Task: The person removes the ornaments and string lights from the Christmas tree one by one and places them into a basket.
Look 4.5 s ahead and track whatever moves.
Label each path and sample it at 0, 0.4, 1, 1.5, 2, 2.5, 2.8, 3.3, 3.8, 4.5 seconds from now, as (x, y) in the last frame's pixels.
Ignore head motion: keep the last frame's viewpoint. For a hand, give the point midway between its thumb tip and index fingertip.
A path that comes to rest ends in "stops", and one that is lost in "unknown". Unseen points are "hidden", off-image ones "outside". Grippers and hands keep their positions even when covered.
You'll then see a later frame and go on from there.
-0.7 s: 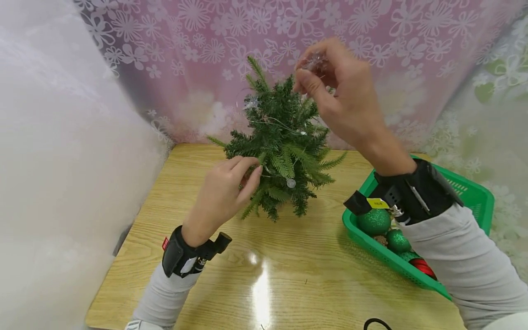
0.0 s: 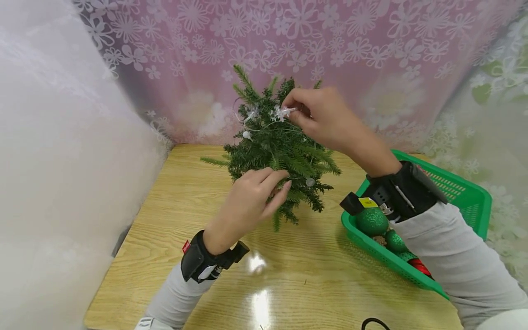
small artificial Christmas tree: (278, 147) (279, 148) (280, 148) (280, 148) (281, 148) (279, 149) (279, 150) (280, 149) (284, 146) (288, 139)
string lights with snowflakes and white bulbs: (281, 115) (289, 128) (297, 117) (293, 114) (297, 111) (298, 113) (282, 132) (284, 142) (284, 142) (261, 150)
left hand: (294, 182) (304, 185) (311, 188) (320, 187) (335, 184) (347, 177) (353, 175) (363, 170) (316, 198) (242, 112)
right hand: (290, 114) (298, 123) (301, 109) (301, 98) (302, 94) (302, 97) (289, 105) (285, 120) (286, 137) (258, 153)

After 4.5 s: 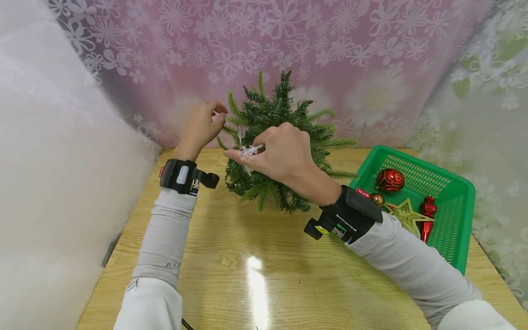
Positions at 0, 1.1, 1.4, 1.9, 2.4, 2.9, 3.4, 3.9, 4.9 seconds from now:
string lights with snowflakes and white bulbs: (249, 152) (260, 148) (272, 132) (280, 121) (282, 120) (281, 129) (279, 131) (289, 132) (300, 140)
left hand: (229, 114) (228, 147) (228, 153) (228, 156) (227, 157) (227, 158) (232, 166) (251, 182) (290, 189)
right hand: (245, 155) (266, 139) (277, 119) (280, 103) (280, 102) (272, 103) (274, 107) (284, 108) (300, 120)

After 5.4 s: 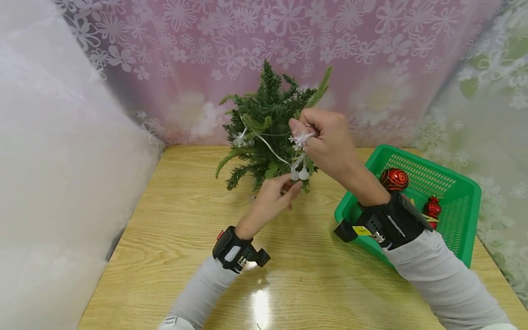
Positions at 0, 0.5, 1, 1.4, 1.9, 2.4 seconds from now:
string lights with snowflakes and white bulbs: (299, 144) (299, 146) (291, 155) (288, 162) (285, 162) hidden
left hand: (306, 184) (304, 177) (260, 178) (214, 127) (222, 118) unknown
right hand: (308, 131) (298, 139) (278, 142) (272, 150) (271, 153) unknown

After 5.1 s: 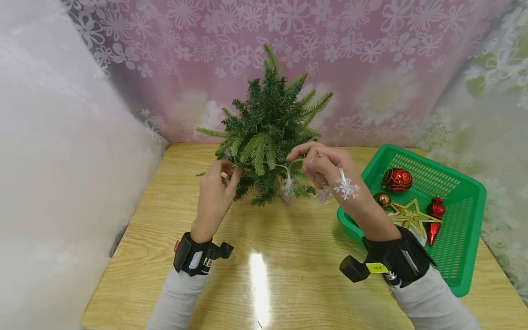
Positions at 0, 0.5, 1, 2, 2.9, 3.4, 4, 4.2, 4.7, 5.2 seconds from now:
string lights with snowflakes and white bulbs: (326, 182) (297, 199) (258, 197) (288, 188) (297, 198) (296, 194) (303, 189) (305, 189) (308, 191) (303, 190)
left hand: (242, 169) (245, 173) (242, 174) (225, 138) (240, 152) (255, 169) (271, 179) (275, 180) (223, 122) (239, 120)
right hand: (312, 166) (265, 194) (240, 172) (266, 171) (277, 181) (269, 174) (276, 169) (277, 170) (282, 171) (280, 175)

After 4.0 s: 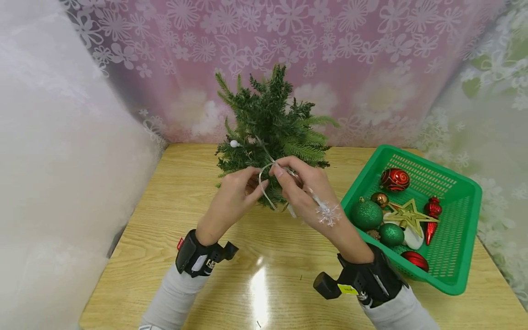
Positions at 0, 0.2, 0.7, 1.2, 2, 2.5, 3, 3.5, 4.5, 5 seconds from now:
string lights with snowflakes and white bulbs: (303, 190) (304, 190) (307, 191) (302, 191) (313, 191) (315, 193) (301, 179) (291, 171) (271, 169) (267, 169)
left hand: (270, 179) (274, 181) (223, 122) (238, 121) (229, 134) (228, 151) (248, 164) (265, 179) (283, 192) (310, 194)
right hand: (275, 170) (277, 170) (282, 172) (279, 176) (289, 177) (294, 183) (298, 167) (288, 150) (266, 156) (262, 159)

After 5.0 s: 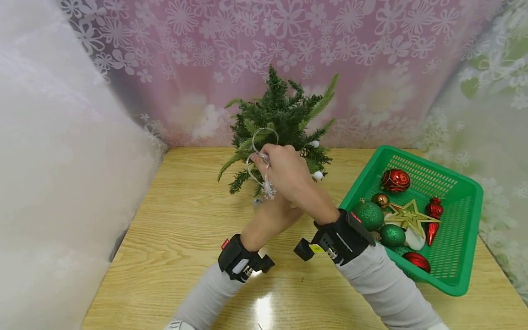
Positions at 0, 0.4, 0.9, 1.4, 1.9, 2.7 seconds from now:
string lights with snowflakes and white bulbs: (265, 171) (265, 177) (278, 178) (285, 183) (277, 187) (275, 191)
left hand: (308, 196) (322, 189) (320, 219) (239, 193) (234, 137) (240, 157)
right hand: (259, 161) (259, 167) (270, 166) (280, 175) (272, 180) (270, 180)

